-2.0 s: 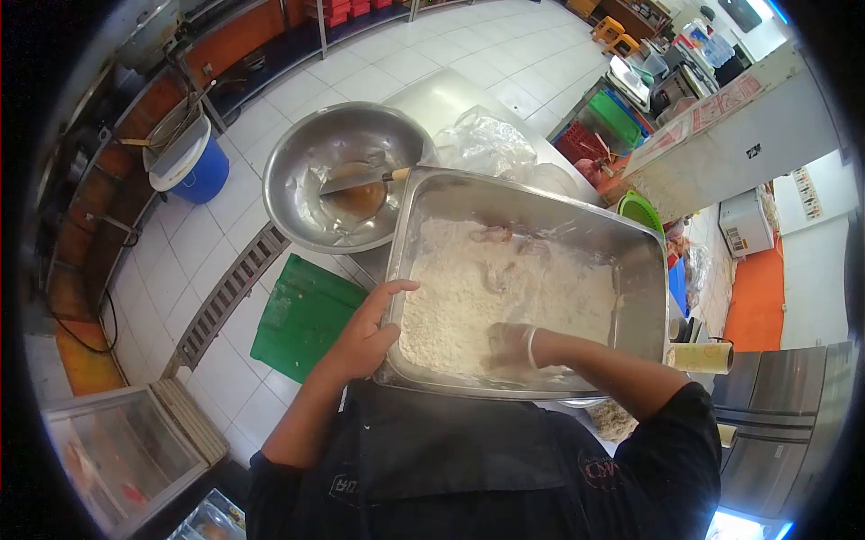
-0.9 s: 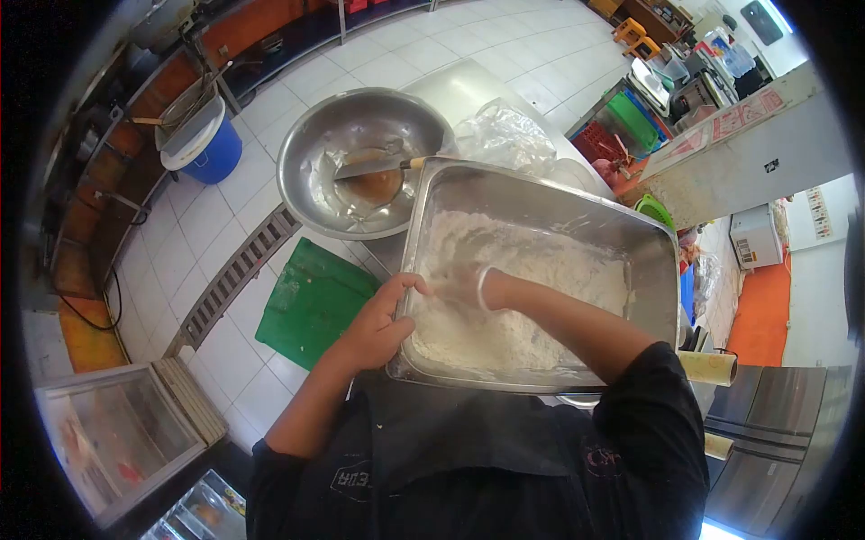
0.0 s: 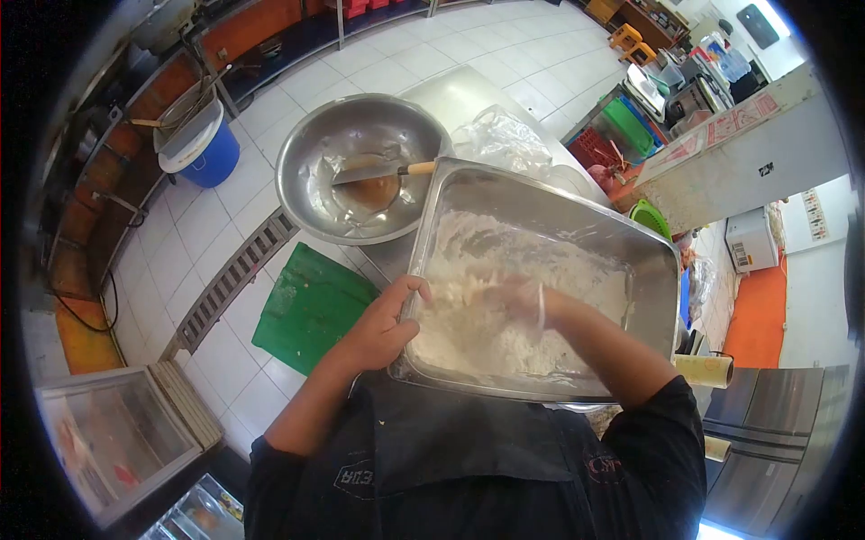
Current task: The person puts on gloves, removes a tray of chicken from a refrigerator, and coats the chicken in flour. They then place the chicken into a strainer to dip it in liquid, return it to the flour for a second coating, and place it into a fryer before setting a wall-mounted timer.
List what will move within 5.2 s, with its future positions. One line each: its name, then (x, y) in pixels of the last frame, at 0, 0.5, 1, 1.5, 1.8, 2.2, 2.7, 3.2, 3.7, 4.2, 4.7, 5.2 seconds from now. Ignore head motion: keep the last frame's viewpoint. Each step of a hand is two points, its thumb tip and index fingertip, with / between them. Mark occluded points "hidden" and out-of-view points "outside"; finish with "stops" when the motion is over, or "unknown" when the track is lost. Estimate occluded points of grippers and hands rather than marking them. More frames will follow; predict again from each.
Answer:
chicken pieces: hidden hidden hidden hidden hidden (478, 261) (490, 264) (503, 267) (491, 312) (491, 312) (467, 290) hidden
right hand: (479, 304)/(470, 286) (462, 337)/(469, 335) (430, 339)/(439, 292) (456, 294)/(458, 269) (424, 328)/(438, 313) (476, 275)/(476, 276) (440, 313)/(456, 321) (494, 294)/(505, 280) (500, 280)/(500, 264) (506, 281)/(496, 277) (486, 320)/(491, 301) (485, 291)/(487, 263)

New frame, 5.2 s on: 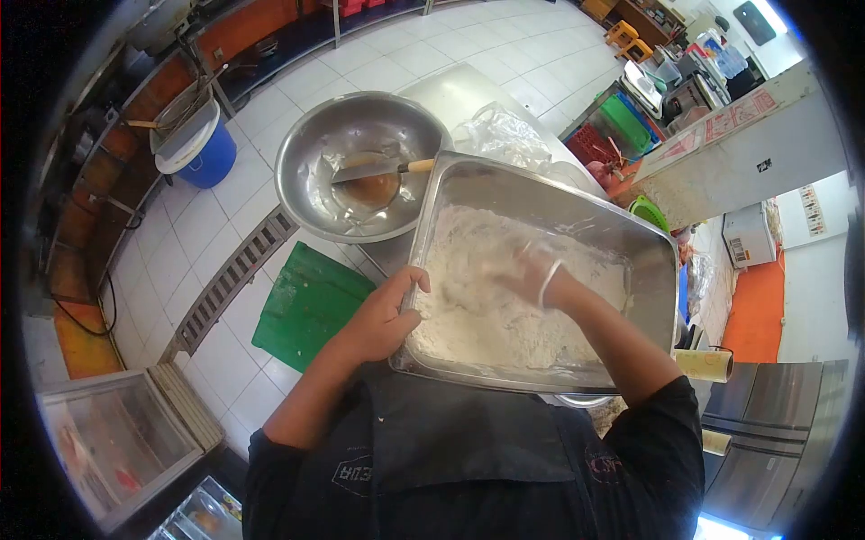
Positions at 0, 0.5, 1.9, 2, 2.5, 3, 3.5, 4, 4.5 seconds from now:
steel pan of flour: (538, 277) (537, 276) (550, 281) (552, 285) (566, 297) (574, 291) (567, 290) (559, 292) (559, 291)
chicken pieces: hidden hidden (518, 279) (526, 274) (614, 270) (704, 236) (671, 250) hidden hidden
right hand: (487, 286)/(488, 258) (427, 330)/(439, 301) (508, 296)/(506, 273) (519, 288)/(515, 272) (575, 267)/(566, 257) (679, 233)/(678, 224) (675, 226)/(671, 222) (568, 277)/(559, 254) (493, 338)/(468, 319)

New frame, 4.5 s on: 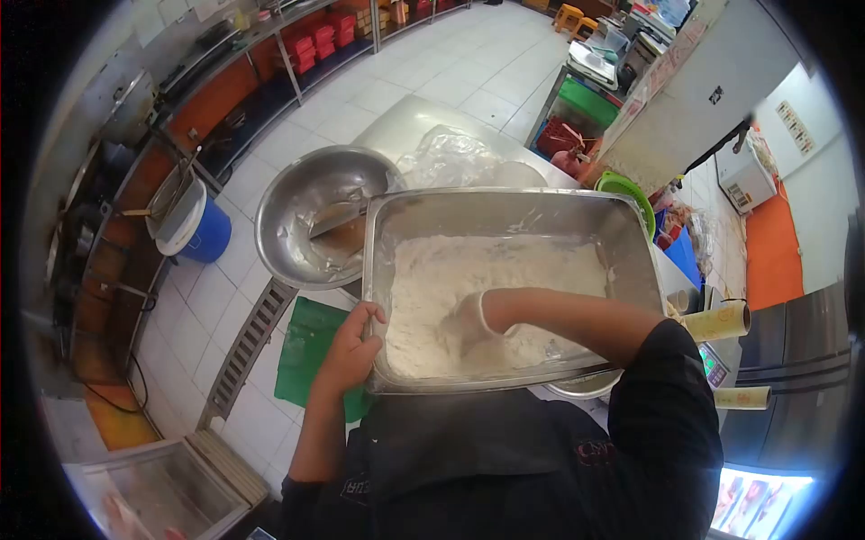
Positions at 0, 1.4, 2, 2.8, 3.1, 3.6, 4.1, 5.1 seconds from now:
steel pan of flour: (510, 290) (508, 288) (516, 291) (525, 281) (527, 283) (533, 283) (531, 285) (518, 277)
chicken pieces: hidden hidden hidden (564, 244) (663, 196) (622, 216) hidden hidden
right hand: (463, 349)/(440, 335) (481, 303)/(481, 297) (487, 344)/(486, 332) (585, 258)/(576, 252) (658, 200)/(656, 197) (629, 222)/(630, 216) (649, 232)/(647, 239) (657, 230)/(654, 232)

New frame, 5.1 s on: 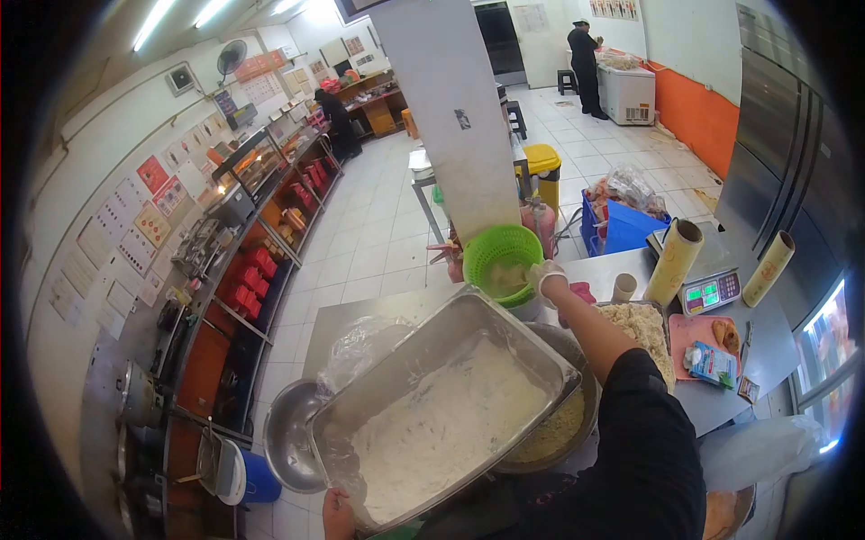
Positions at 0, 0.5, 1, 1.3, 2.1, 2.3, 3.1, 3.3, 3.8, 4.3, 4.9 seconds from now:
steel pan of flour: (439, 409) (441, 410) (438, 410) (433, 412) (427, 424) (426, 422) (405, 428) (396, 432) (372, 446) (366, 448) (376, 443)
green plastic strainer: (504, 265) (505, 241) (500, 241) (488, 231) (453, 260) (500, 231) (477, 279) stops
chicken pieces: (506, 278) (511, 248) (507, 246) (499, 235) (452, 431) (452, 431) (452, 431) (452, 431) (452, 431) (452, 420) hidden
right hand: (532, 270)/(536, 270) (534, 251)/(538, 260) (533, 252)/(537, 263) (526, 254)/(531, 264) (501, 264)/(509, 262) (534, 244)/(537, 250) (499, 293)/(489, 284) (422, 432)/(408, 431) (382, 511)/(398, 498) (419, 448)/(399, 444) (422, 454)/(409, 451)

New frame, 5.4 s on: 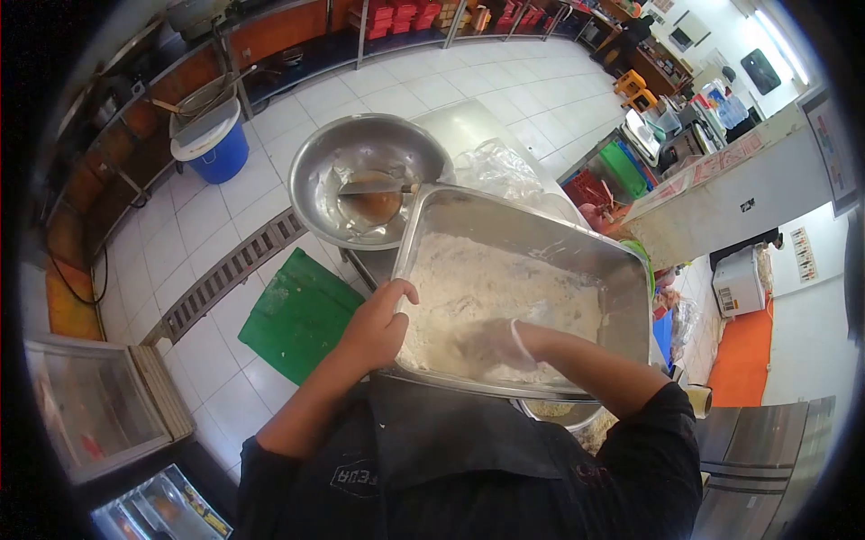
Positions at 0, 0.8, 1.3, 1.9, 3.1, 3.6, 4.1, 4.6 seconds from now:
right hand: (483, 363)/(469, 347) (476, 313)/(458, 300) (435, 315)/(422, 306) (453, 339)/(434, 315) (402, 360)/(397, 356) (451, 316)/(452, 303) (443, 302)/(451, 297) (443, 342)/(455, 340)

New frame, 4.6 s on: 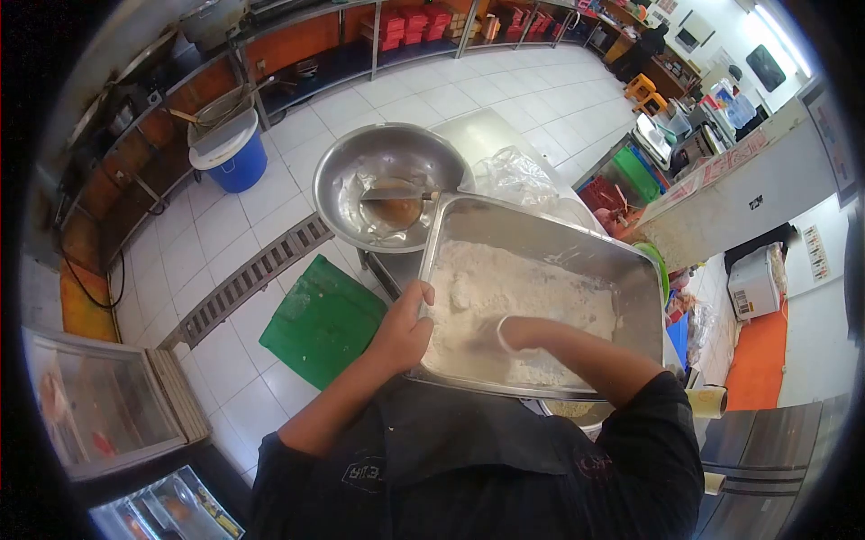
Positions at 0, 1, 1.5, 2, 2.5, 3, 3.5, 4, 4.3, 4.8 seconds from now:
chicken pieces: hidden hidden hidden (485, 261) (487, 270) (490, 278) hidden hidden hidden (497, 282)
right hand: (466, 340)/(477, 339) (458, 303)/(463, 290) (477, 330)/(480, 318) (478, 271)/(487, 274) (456, 362)/(460, 338) (479, 281)/(488, 290) (490, 342)/(487, 341) (477, 327)/(489, 317) (450, 313)/(459, 299) (492, 303)/(490, 292)

